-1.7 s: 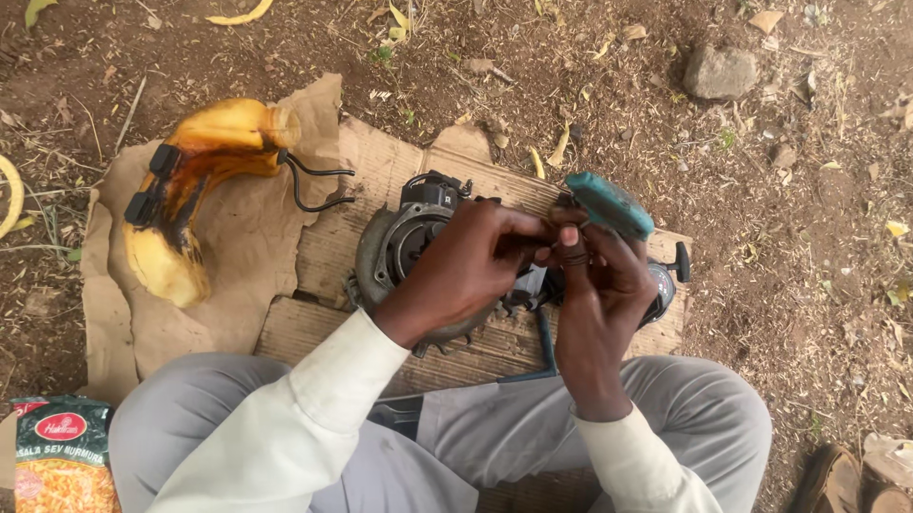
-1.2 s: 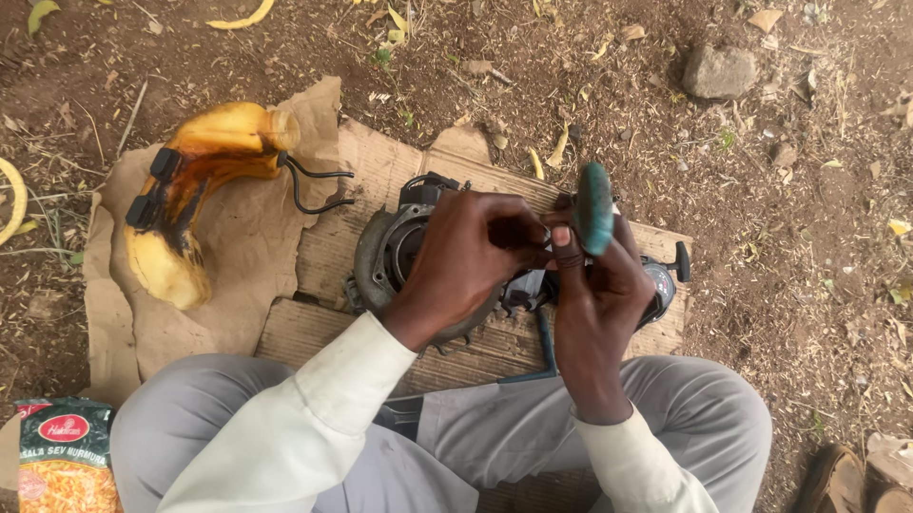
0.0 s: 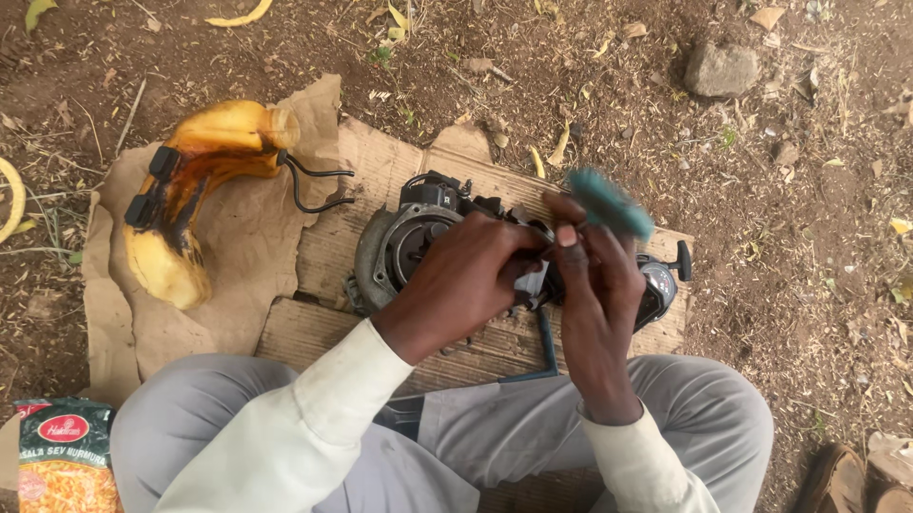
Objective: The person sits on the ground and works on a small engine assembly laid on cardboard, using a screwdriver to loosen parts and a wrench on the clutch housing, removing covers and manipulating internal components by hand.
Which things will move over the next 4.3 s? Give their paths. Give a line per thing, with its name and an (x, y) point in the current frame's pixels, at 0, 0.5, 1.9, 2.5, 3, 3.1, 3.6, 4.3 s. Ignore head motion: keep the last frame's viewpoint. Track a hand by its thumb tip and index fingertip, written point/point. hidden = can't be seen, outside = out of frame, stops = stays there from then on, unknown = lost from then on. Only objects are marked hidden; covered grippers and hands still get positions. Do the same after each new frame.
teal T-handle screwdriver: (605, 207) (608, 226) (892, 279) (818, 280) (806, 267) (768, 252) (585, 191) (533, 260)
grey metal clutch housing ring: (399, 261) (399, 261) (399, 261) (399, 261) (399, 261) (399, 261) (446, 301) (449, 354)
small engine assembly: (428, 245) (428, 245) (428, 245) (428, 245) (428, 245) (428, 245) (478, 270) (478, 303)
left hand: (539, 264)/(550, 259) (493, 288)/(510, 284) (571, 278)/(575, 270) (592, 321)/(610, 302) (534, 308)/(539, 271) (434, 242)/(396, 202) (435, 279)/(392, 230) (445, 352)/(405, 281)
right hand: (567, 242)/(564, 213) (567, 235)/(560, 220) (875, 278)/(900, 262) (802, 266)/(817, 258) (810, 249)/(807, 237) (766, 229)/(763, 217) (575, 177)/(588, 136) (518, 258)/(533, 215)

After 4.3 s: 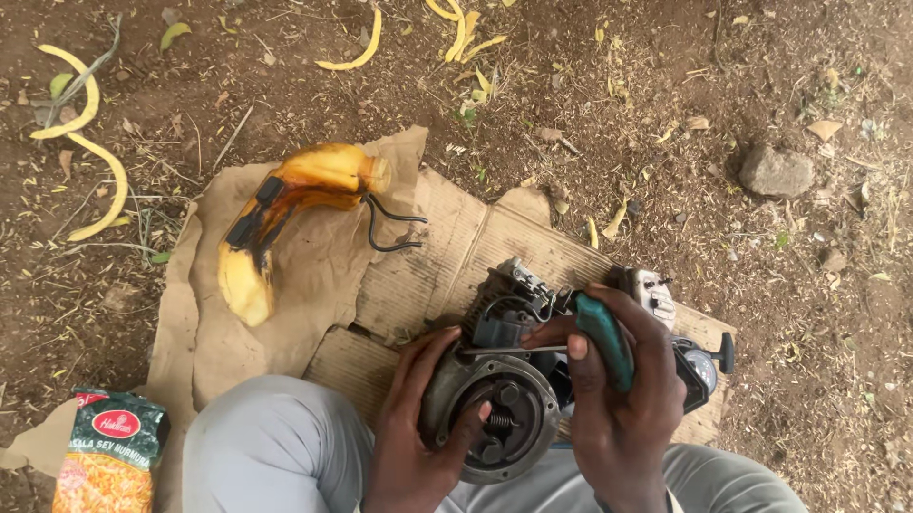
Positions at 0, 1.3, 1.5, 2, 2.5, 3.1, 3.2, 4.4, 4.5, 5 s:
teal T-handle screwdriver: (596, 339) hidden hidden (517, 228) (508, 291) (522, 233) (525, 234) (534, 235) (531, 202) (528, 206)
grey metal clutch housing ring: (489, 413) (481, 356) (462, 328) (468, 342) (471, 369) (496, 358) stops
small engine assembly: (521, 363) (503, 368) (525, 346) (512, 361) (509, 379) (524, 344) stops
left hand: (482, 408)/(455, 330) (487, 327)/(451, 265) (510, 346)/(447, 282) (506, 342)/(455, 276) (493, 344)/(452, 272) (493, 281)/(511, 268) (487, 274)/(513, 262) (527, 250)/(511, 240) (525, 254)/(534, 240) (520, 249)/(510, 231)
right hand: (581, 335)/(602, 295) (508, 234)/(504, 220) (507, 231)/(516, 204) (511, 199)/(508, 232) (477, 255)/(486, 285) (478, 268)/(486, 177) (484, 271)/(496, 166) (568, 228)/(529, 242) (583, 221)/(546, 252) (596, 204)/(575, 156)

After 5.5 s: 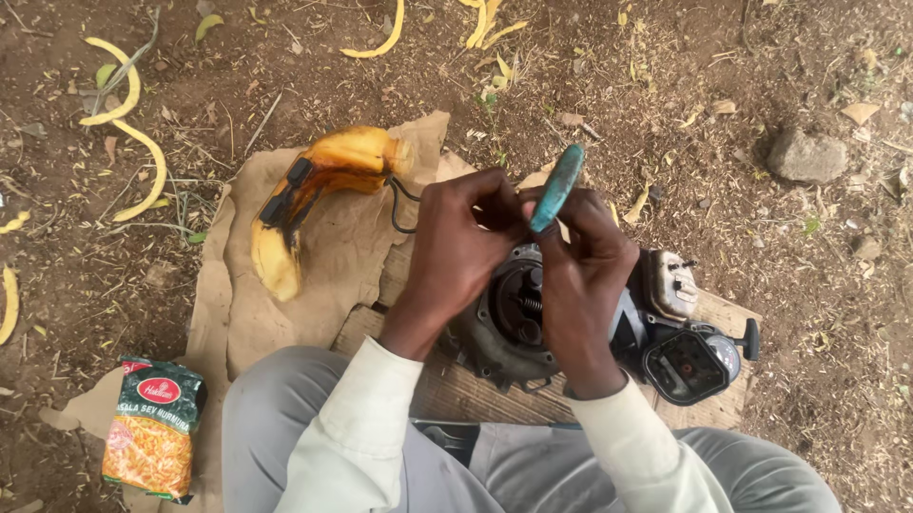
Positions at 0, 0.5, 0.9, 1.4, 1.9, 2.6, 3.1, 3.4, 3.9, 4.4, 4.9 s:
teal T-handle screwdriver: (555, 190) (556, 183) (560, 179) (558, 177) (561, 180) (568, 191) (575, 198) (580, 200) (580, 189) (616, 201) (636, 216)
left hand: (535, 215)/(520, 218) (521, 211)/(518, 205) (512, 238)/(531, 221) (520, 218)/(518, 212) (522, 219)/(510, 220) (524, 233)/(515, 213) (519, 230)/(501, 225) (482, 250)/(491, 247) (483, 249)/(487, 247) (487, 249)/(495, 250) (493, 233)/(499, 224)
right hand: (529, 212)/(528, 192) (520, 215)/(530, 191) (529, 206)/(518, 183) (519, 214)/(515, 200) (517, 216)/(517, 192) (521, 215)/(514, 193) (523, 219)/(523, 201) (526, 223)/(539, 201) (522, 225)/(535, 196) (537, 223)/(544, 207) (586, 213)/(576, 214)

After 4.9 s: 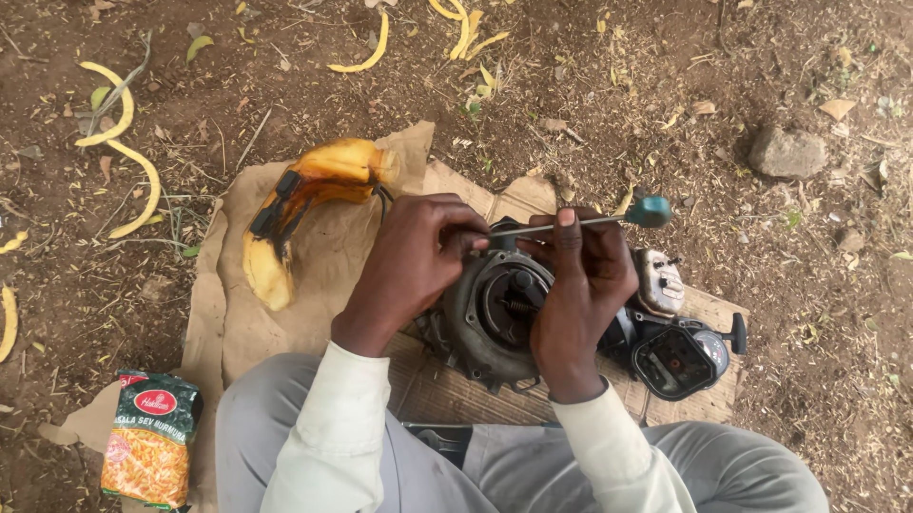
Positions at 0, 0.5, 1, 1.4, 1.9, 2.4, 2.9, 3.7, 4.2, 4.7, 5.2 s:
teal T-handle screwdriver: (616, 217) (596, 221) (591, 219) (598, 221) (603, 220) (610, 222) (540, 194) (549, 191) (659, 211) (582, 300) (590, 300)
left hand: (479, 238)/(485, 229) (471, 192)/(461, 200) (455, 207)/(456, 214) (472, 227)/(470, 239) (465, 228)/(482, 223) (436, 240)/(454, 238) (651, 373)/(656, 377) (514, 277)/(483, 233) (492, 392)/(499, 250) (504, 387)/(497, 261) (513, 385)/(526, 275)
right hand: (568, 215)/(559, 216) (564, 211)/(557, 214) (561, 212)/(553, 212) (578, 212)/(564, 215) (579, 215)/(566, 216) (588, 212)/(578, 219) (494, 216)/(491, 225) (506, 204)/(497, 211) (624, 200)/(611, 187) (541, 278)/(545, 254) (555, 279)/(553, 258)

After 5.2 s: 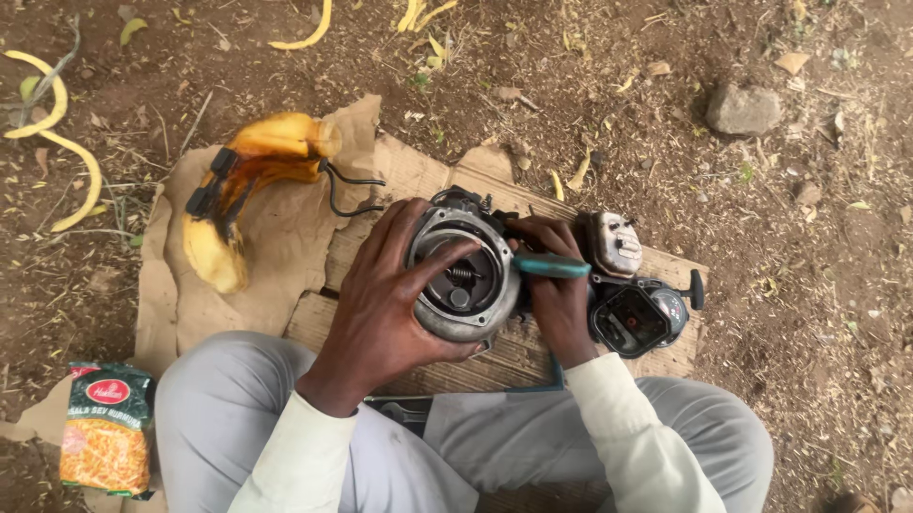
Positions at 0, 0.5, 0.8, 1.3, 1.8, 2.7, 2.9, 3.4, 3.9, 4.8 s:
teal T-handle screwdriver: (549, 265) (540, 273) (547, 271) (546, 270) (543, 268) (711, 325) (699, 354) (568, 405) (597, 386) (606, 384)
grey metal clutch housing ring: (462, 275) (434, 96) (406, 136) (355, 241) (342, 244) (331, 241) stops
yellow curved plastic fuel tank: (238, 175) (238, 175) (238, 175) (238, 175) (258, 176) stops
left hand: (474, 352)/(476, 240) (475, 172)/(416, 38) (420, 223)/(425, 92) (333, 244)/(389, 183) (351, 243)/(381, 181) (500, 304)/(485, 237) (490, 287)/(484, 234) (481, 265)/(484, 236) (482, 264)/(487, 236) (476, 286)/(474, 240)
right hand: (513, 247)/(512, 225) (516, 247)/(518, 226) (522, 247)/(522, 226) (522, 245)/(522, 225) (520, 243)/(522, 223) (676, 311)/(668, 286) (736, 350)/(638, 367) (555, 406)/(543, 368) (579, 382)/(576, 373) (586, 377)/(596, 372)

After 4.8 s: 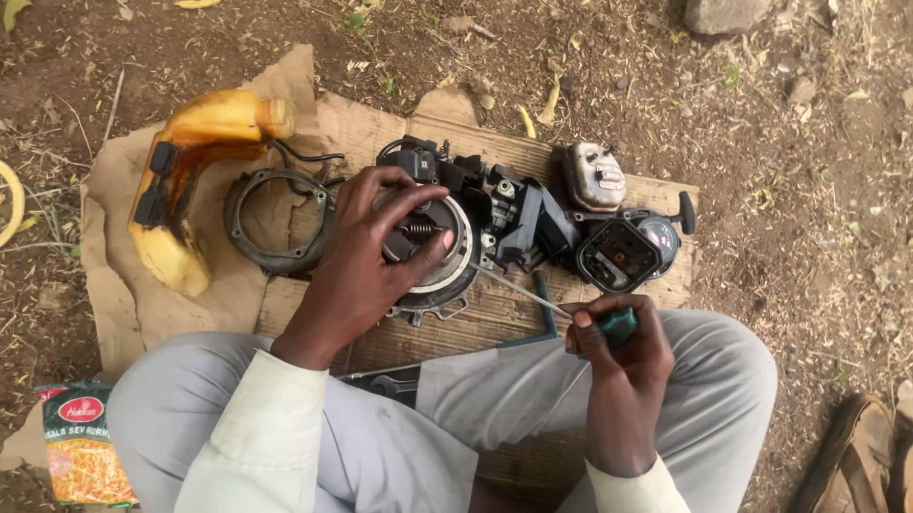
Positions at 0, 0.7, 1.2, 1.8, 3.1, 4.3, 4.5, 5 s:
teal T-handle screwdriver: (602, 325) (621, 328) (520, 250) (519, 257) (574, 243) (504, 208) (513, 215) (513, 215)
left hand: (450, 245)/(442, 196) (435, 308)/(425, 186) (455, 279)/(451, 196) (464, 221)/(407, 180) (454, 243)/(441, 180) (477, 250)/(442, 183) (478, 253)/(448, 184) (485, 257)/(455, 180)
right hand: (580, 321)/(590, 314) (600, 312)/(611, 309) (492, 249)/(492, 223) (470, 282)/(492, 235) (571, 214)/(559, 208) (519, 178)/(506, 180) (563, 194)/(559, 188) (426, 383)/(427, 385)

